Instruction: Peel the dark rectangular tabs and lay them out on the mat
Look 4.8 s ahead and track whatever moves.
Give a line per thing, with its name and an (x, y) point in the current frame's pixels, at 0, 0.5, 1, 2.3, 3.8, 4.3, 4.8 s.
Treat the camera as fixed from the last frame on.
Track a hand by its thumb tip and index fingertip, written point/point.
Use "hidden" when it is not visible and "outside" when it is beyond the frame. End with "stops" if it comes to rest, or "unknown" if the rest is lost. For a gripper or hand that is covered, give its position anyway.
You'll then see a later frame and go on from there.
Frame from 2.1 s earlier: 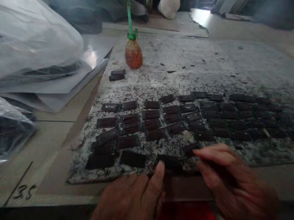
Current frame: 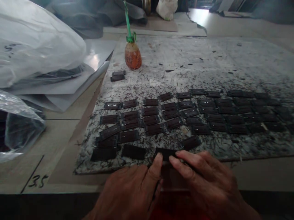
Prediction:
stack of black rectangular pieces: hidden (154, 190) (150, 192) (149, 184) outside (111, 209) (124, 194)
left hand: (159, 180)/(163, 158) (158, 174)/(163, 154) (157, 177)/(162, 158) (154, 173)/(160, 155) (93, 181)/(99, 165) (117, 176)/(124, 165) (127, 163)/(137, 154)
right hand: (190, 170)/(173, 161) (188, 170)/(171, 161) (188, 170)/(171, 161) (188, 173)/(172, 163) (147, 157)/(145, 161) unknown

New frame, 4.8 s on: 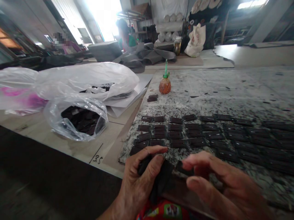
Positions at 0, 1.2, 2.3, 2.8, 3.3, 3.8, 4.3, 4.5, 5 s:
left hand: (162, 156)/(168, 153) (202, 182)/(213, 175) (200, 178)/(208, 167) unknown

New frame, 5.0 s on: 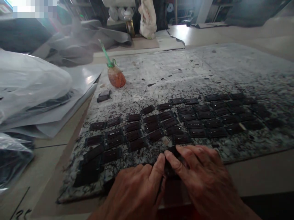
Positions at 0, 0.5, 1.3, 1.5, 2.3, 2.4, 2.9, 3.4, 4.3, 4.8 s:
stack of black rectangular pieces: hidden hidden hidden hidden hidden hidden hidden (148, 181) (144, 172) (146, 158)
left hand: (160, 176)/(166, 160) (159, 176)/(166, 159) (165, 176)/(170, 162) (163, 175)/(168, 161) (157, 176)/(166, 163) (160, 176)/(168, 163) (158, 176)/(168, 164) (157, 170)/(166, 158) (153, 157)/(162, 150) (160, 149)/(167, 147)
right hand: (178, 167)/(167, 152) (195, 162)/(178, 154) (183, 159)/(175, 157) (185, 160)/(175, 157) (183, 162)/(175, 156) (183, 162)/(175, 156) (190, 162)/(183, 156) (179, 161)/(172, 158) (159, 178)/(149, 167) (181, 161)/(174, 157)

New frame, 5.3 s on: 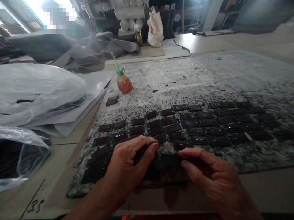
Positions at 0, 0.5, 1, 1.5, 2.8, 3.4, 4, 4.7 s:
stack of black rectangular pieces: (143, 156) (126, 156) (166, 181) hidden hidden hidden hidden hidden
matte black rectangular piece: (170, 161) (184, 152) (188, 150) (183, 144) (183, 144) (182, 143) stops
left hand: (156, 145)/(160, 146) (142, 143)/(146, 138) (165, 168)/(176, 162) (160, 169)/(178, 150) (160, 165)/(177, 145) (160, 164)/(179, 144) (162, 163)/(177, 146) (163, 158)/(176, 145)
right hand: (183, 160)/(178, 157) (197, 159)/(188, 151) (202, 150)/(195, 137) (194, 146)/(185, 133) (215, 151)/(204, 143) (203, 157)/(189, 144) (201, 155)/(189, 142) (197, 157)/(186, 141)

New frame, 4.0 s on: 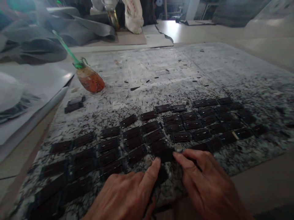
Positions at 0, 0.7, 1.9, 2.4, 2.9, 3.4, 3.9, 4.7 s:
stack of black rectangular pieces: hidden hidden hidden hidden hidden hidden (144, 196) (130, 210)
matte black rectangular piece: (165, 155) (163, 155) (165, 158) (166, 159) (167, 159) (167, 160) (163, 161) (163, 162)
left hand: (141, 189)/(159, 161) (142, 181)/(158, 159) (140, 181)/(158, 171) unknown
right hand: (186, 169)/(173, 154) (182, 171)/(170, 153) (188, 171)/(175, 158) (194, 188)/(184, 185) (199, 210)/(186, 208) (204, 216)/outside (201, 218)/outside (180, 191)/(167, 165)

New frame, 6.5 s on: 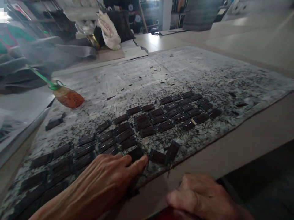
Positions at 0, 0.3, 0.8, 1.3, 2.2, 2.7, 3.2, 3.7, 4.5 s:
stack of black rectangular pieces: hidden hidden hidden hidden (121, 181) (120, 179) (132, 196) (135, 197) (138, 192)
glossy dark rectangular tab: (172, 151) (173, 152) (184, 150) (182, 150) hidden hidden hidden (187, 152) (187, 152)
glossy dark rectangular tab: (158, 156) (158, 156) (158, 156) (158, 156) (159, 162) (154, 165) (158, 164) (161, 164) (161, 164)
left hand: (126, 173)/(147, 162) (129, 172)/(148, 162) (130, 173)/(148, 162) (131, 177)/(145, 171) (131, 168)/(145, 159) (130, 165)/(143, 157) (136, 186)/(148, 183) (138, 188)/(150, 181) (145, 179)/(153, 172)

